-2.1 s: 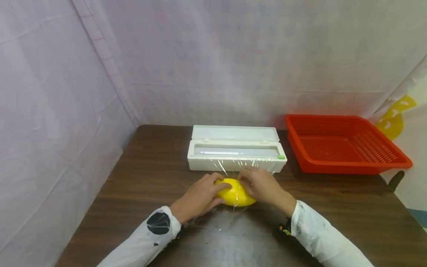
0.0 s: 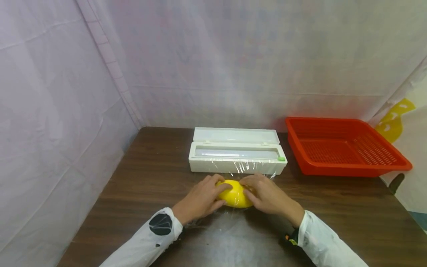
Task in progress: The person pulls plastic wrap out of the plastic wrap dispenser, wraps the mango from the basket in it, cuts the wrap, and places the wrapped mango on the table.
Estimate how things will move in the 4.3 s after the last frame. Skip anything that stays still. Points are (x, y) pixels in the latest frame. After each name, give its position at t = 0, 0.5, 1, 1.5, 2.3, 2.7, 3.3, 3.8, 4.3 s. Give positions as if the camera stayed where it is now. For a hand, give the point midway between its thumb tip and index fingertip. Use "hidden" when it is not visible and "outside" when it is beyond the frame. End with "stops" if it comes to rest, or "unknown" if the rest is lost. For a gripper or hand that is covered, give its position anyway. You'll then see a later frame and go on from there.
clear plastic wrap sheet: (234, 186) (228, 195) (226, 198) (226, 197) (233, 188) stops
left hand: (227, 194) (207, 204) (190, 225) (193, 223) (222, 210) (236, 193) (236, 187) (237, 187) (239, 184)

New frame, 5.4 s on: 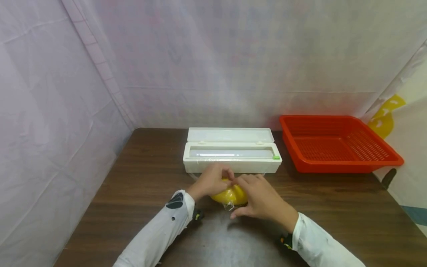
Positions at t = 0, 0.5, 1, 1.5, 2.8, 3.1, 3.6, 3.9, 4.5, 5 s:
yellow mango: (230, 194) (230, 194) (231, 193) (232, 193) (232, 190) (233, 189) (233, 189) (233, 189) (231, 185) (232, 184)
clear plastic wrap sheet: (231, 191) (231, 190) (232, 190) (232, 189) (232, 187) (233, 186) (233, 185) (233, 184) (231, 181) (231, 180)
right hand: (230, 199) (230, 192) (231, 192) (231, 192) (234, 192) (235, 191) (233, 191) (233, 191) (233, 186) (233, 183)

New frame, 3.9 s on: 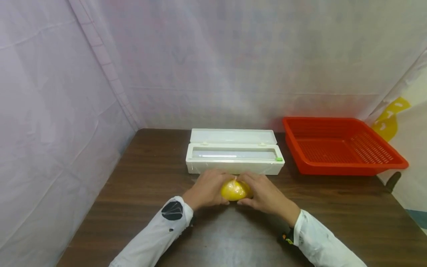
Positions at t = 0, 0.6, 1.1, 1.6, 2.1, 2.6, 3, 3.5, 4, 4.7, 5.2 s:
yellow mango: (235, 190) (233, 186) (234, 185) (234, 183) (236, 181) stops
clear plastic wrap sheet: (235, 185) (233, 182) (234, 181) (234, 179) (236, 178) (240, 178) (239, 177) stops
left hand: (231, 190) (230, 184) (231, 185) (231, 183) (229, 180) stops
right hand: (235, 192) (235, 187) (236, 184) (234, 179) (234, 175) (235, 174) (235, 174) (238, 174) (240, 178) stops

